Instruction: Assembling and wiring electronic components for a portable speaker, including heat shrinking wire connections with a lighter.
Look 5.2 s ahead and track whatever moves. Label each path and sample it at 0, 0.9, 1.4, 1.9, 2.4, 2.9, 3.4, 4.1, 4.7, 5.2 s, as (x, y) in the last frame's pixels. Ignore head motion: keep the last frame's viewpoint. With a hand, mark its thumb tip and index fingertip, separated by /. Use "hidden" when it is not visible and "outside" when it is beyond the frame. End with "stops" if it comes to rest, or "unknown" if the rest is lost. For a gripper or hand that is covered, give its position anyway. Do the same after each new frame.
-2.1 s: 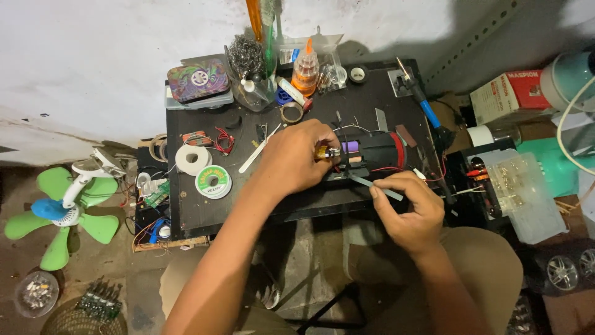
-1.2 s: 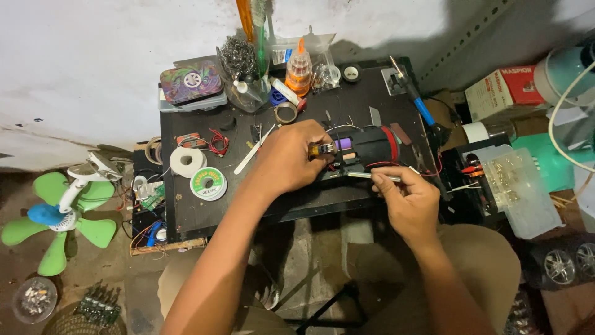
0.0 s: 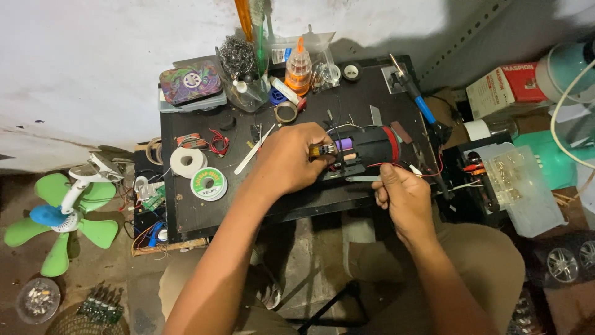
translucent grey glue stick: (371, 179) (369, 181) (366, 184) (380, 181) (379, 184) (445, 139) (408, 169) (350, 210) (350, 204) (350, 204)
right hand: (386, 163)/(373, 185) (369, 183)/(373, 176) (363, 189)/(369, 185) (372, 188)/(386, 190) (370, 187)/(381, 182) (450, 142)/(442, 139) (414, 171)/(407, 168) (364, 198)/(358, 202) (361, 186)/(358, 178) (336, 154)/(334, 143)

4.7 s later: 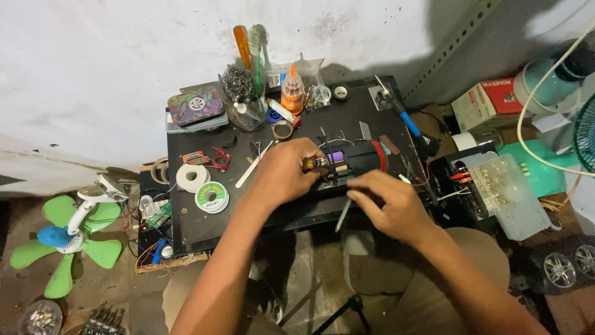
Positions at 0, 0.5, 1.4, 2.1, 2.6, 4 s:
amber lighter: (311, 163) (316, 161) (337, 133) (373, 155) (367, 154) (378, 168)
black cable with multiple white plugs: (327, 149) (326, 145) (323, 138) (325, 140) (339, 135) (336, 142)
left hand: (317, 172)/(321, 162) (316, 172)/(316, 165) (319, 177)/(323, 171) (320, 169)/(324, 164) (334, 178)/(336, 168) (335, 184)/(339, 178)
right hand: (349, 193)/(346, 186) (325, 165)/(323, 154) (322, 147)/(327, 150) (344, 169)/(346, 164) (338, 164)/(342, 159) (362, 179)/(360, 165)

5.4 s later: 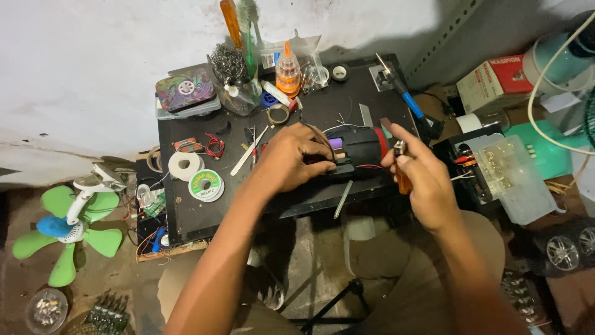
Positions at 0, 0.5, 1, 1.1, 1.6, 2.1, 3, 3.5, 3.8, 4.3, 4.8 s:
amber lighter: (403, 169) (392, 174) (361, 129) (344, 117) (382, 131) (385, 155) (389, 193) (379, 168) (368, 174) stops
black cable with multiple white plugs: (314, 129) (318, 131) (319, 131) (312, 124) (352, 121) (341, 212) (303, 193) (304, 192) (304, 192) (305, 191) (312, 198)
left hand: (333, 168)/(333, 159) (333, 170)/(334, 162) (335, 172)/(335, 164) (336, 171)/(336, 163) (334, 168)/(337, 161) (337, 169)/(340, 162) (334, 171)/(338, 164) (332, 172)/(337, 167) (333, 173)/(334, 166) (330, 169)/(334, 165) (312, 155)/(327, 123)
right hand: (404, 162)/(392, 130) (380, 178)/(378, 156) (335, 133)/(340, 119) (316, 124)/(321, 110) (348, 144)/(345, 125) (345, 233)/(339, 232) (361, 182)/(360, 161) (349, 166)/(343, 154) (336, 169)/(327, 157) (337, 169)/(333, 165) (341, 172)/(338, 169)

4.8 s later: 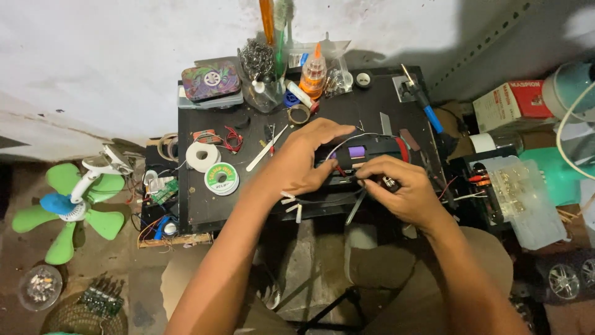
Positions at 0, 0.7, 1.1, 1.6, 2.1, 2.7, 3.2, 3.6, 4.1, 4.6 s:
amber lighter: (390, 184) (389, 196) (386, 198) (386, 197) (386, 197) (386, 196) (387, 193) (385, 191) (384, 186) (385, 185)
black cable with multiple white plugs: (330, 203) (333, 226) (335, 229) (335, 230) (334, 228) (335, 227) (331, 219) (329, 216) (326, 207) (326, 203)
left hand: (334, 161)/(353, 130) (327, 195)/(343, 138) (327, 195)/(343, 139) (327, 195)/(342, 139) (326, 195)/(342, 140) (327, 193)/(343, 139) (326, 192)/(341, 137) (328, 190)/(341, 135) stops
right hand: (361, 180)/(359, 177) (358, 192)/(357, 192) (358, 196)/(356, 194) (358, 194)/(357, 193) (358, 192)/(356, 192) (359, 191)/(358, 190) (358, 187)/(355, 187) (357, 186)/(356, 185) (358, 180)/(357, 179) (358, 178)/(357, 177)

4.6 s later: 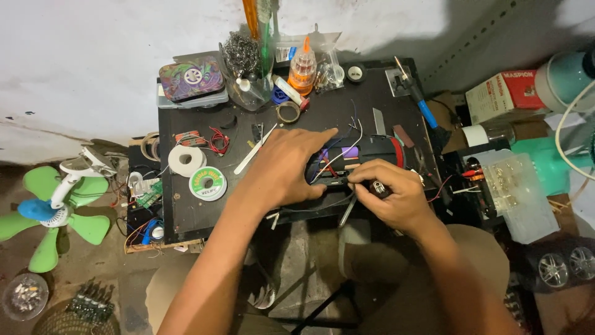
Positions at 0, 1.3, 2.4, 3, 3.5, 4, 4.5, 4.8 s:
black cable with multiple white plugs: (319, 209) (321, 195) (325, 192) (321, 197) (339, 201) (341, 193) (318, 199) (319, 201)
left hand: (320, 190)/(332, 133) (329, 153)/(340, 143) (335, 174)/(337, 163) (307, 164)/(311, 165) (338, 194)/(342, 182) (347, 182)/(346, 176) (294, 144)/(303, 148) (303, 154)/(303, 140)

